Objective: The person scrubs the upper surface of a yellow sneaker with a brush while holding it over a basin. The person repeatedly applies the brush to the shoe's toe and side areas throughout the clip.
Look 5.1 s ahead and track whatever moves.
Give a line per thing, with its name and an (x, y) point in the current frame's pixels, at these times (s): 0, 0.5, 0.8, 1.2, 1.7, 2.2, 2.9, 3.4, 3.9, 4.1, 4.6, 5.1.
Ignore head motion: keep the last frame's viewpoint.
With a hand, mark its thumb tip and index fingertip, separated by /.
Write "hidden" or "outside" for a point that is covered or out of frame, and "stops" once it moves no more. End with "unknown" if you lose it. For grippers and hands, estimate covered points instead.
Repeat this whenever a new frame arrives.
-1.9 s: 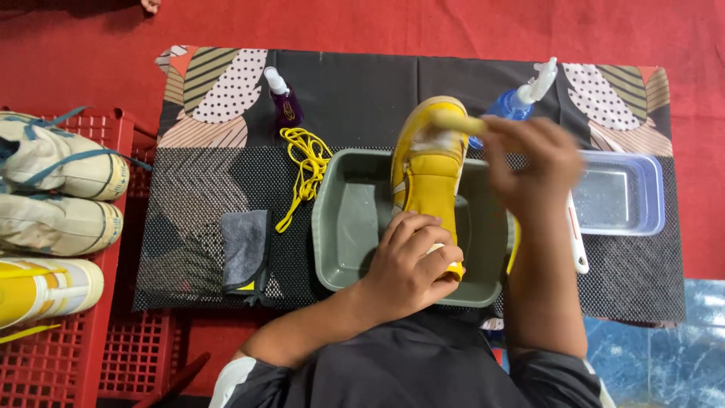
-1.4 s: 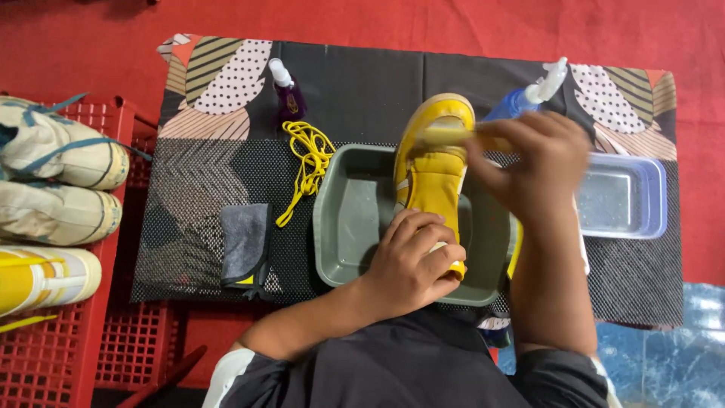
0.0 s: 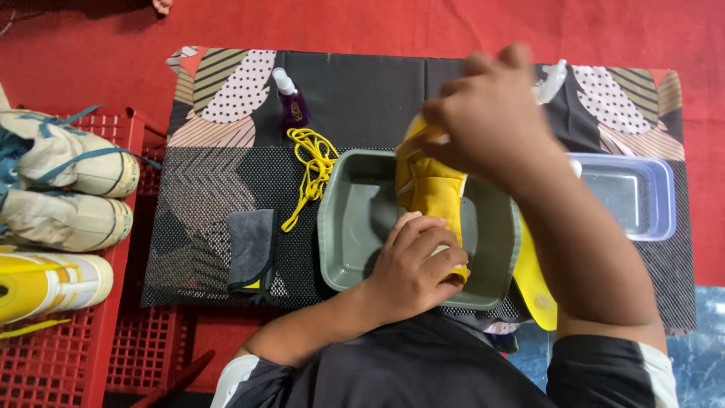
pale yellow cleaning brush: (428, 136) (431, 139) (430, 142) (420, 150) (443, 139) (482, 122) (462, 143) (452, 140) (437, 161) (463, 141) (449, 142) (441, 157)
right hand: (419, 149)/(437, 117) (431, 155)/(448, 122) (437, 149)/(451, 117) (426, 152)/(437, 132) (445, 144)/(463, 137) (484, 120)/(501, 117) (458, 144)/(477, 145) (454, 148)/(468, 142) (437, 162)/(450, 159) (461, 142)/(479, 141) (450, 144)/(465, 146) (451, 159)/(461, 154)

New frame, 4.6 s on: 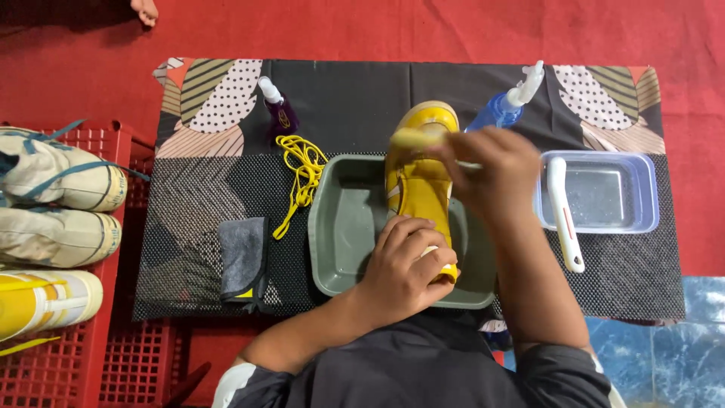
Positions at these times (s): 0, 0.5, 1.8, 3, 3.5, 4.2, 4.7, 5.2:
pale yellow cleaning brush: (435, 143) (428, 157) (468, 154) (474, 135) (477, 145) (439, 153) (428, 154) (434, 150)
right hand: (436, 145)/(451, 146) (437, 159)/(447, 154) (472, 155)/(480, 147) (477, 134)/(488, 127) (480, 146)/(494, 138) (438, 157)/(453, 153) (430, 158)/(442, 149) (434, 155)/(447, 147)

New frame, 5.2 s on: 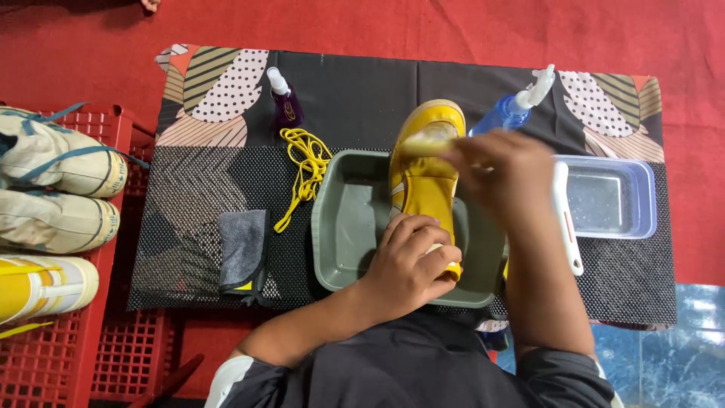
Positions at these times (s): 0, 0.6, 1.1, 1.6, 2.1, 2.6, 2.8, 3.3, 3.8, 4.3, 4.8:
pale yellow cleaning brush: (443, 148) (444, 121) (431, 135) (427, 133) (417, 152) (436, 134) (429, 146) (464, 130) (454, 140) (445, 156) (476, 128)
right hand: (443, 154)/(457, 146) (452, 114)/(474, 118) (420, 148)/(442, 118) (421, 141)/(443, 125) (413, 153)/(432, 135) (431, 128)/(465, 120) (420, 144)/(454, 142) (462, 124)/(489, 136) (448, 136)/(473, 140) (444, 151)/(462, 151) (476, 122)/(493, 121)

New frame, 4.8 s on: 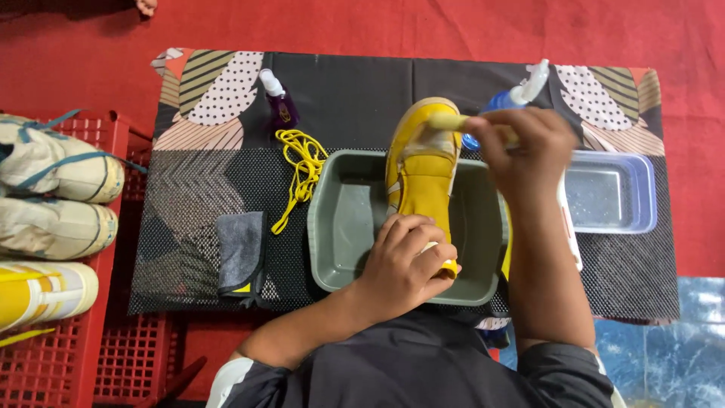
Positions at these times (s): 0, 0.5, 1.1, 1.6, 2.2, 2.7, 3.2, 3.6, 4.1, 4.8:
pale yellow cleaning brush: (469, 126) (469, 123) (486, 140) (483, 168) (478, 168) (480, 169) (482, 184) (459, 149) (458, 147) (470, 146)
right hand: (469, 119)/(486, 118) (471, 119)/(485, 118) (486, 136)/(493, 136) (483, 185)/(484, 154) (481, 189)/(480, 167) (485, 191)/(482, 166) (490, 210)/(488, 189) (469, 172)/(458, 146) (472, 171)/(458, 146) (476, 169)/(465, 145)

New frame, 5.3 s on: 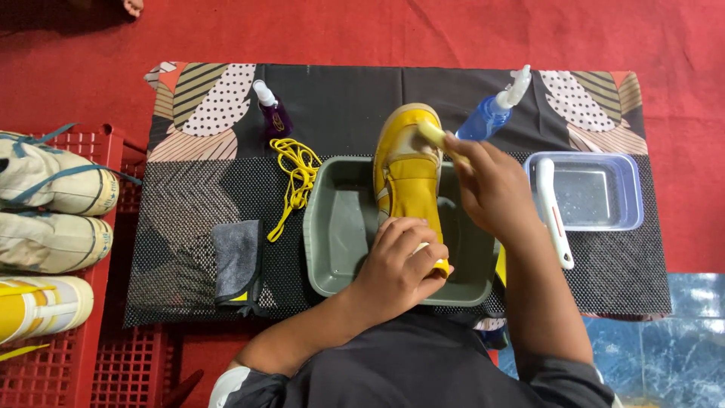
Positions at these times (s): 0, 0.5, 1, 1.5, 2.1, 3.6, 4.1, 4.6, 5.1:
pale yellow cleaning brush: (449, 146) (463, 166) (469, 173) (464, 157) (440, 143) (433, 155) (444, 152) (461, 145) (453, 144)
right hand: (462, 166)/(449, 141) (470, 186)/(464, 162) (476, 192)/(470, 169) (470, 174)/(462, 149) (456, 166)/(440, 140) (447, 176)/(430, 148) (456, 174)/(440, 144) (475, 161)/(465, 134) (467, 162)/(458, 134)

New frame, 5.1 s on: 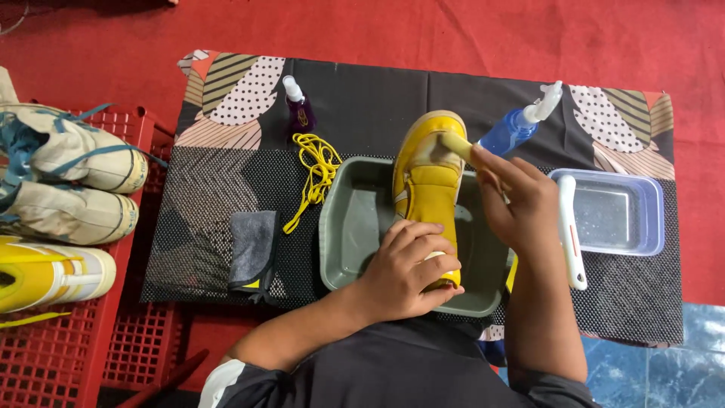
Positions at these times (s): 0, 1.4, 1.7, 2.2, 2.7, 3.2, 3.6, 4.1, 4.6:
pale yellow cleaning brush: (475, 156) (472, 157) (479, 154) (435, 173) (477, 148) (446, 165) (486, 147) (496, 168) (478, 175)
right hand: (487, 175)/(481, 147) (483, 174)/(472, 149) (493, 167)/(480, 145) (448, 190)/(435, 167) (489, 164)/(478, 138) (469, 181)/(450, 157) (499, 162)/(492, 138) (502, 186)/(498, 160) (482, 192)/(479, 164)

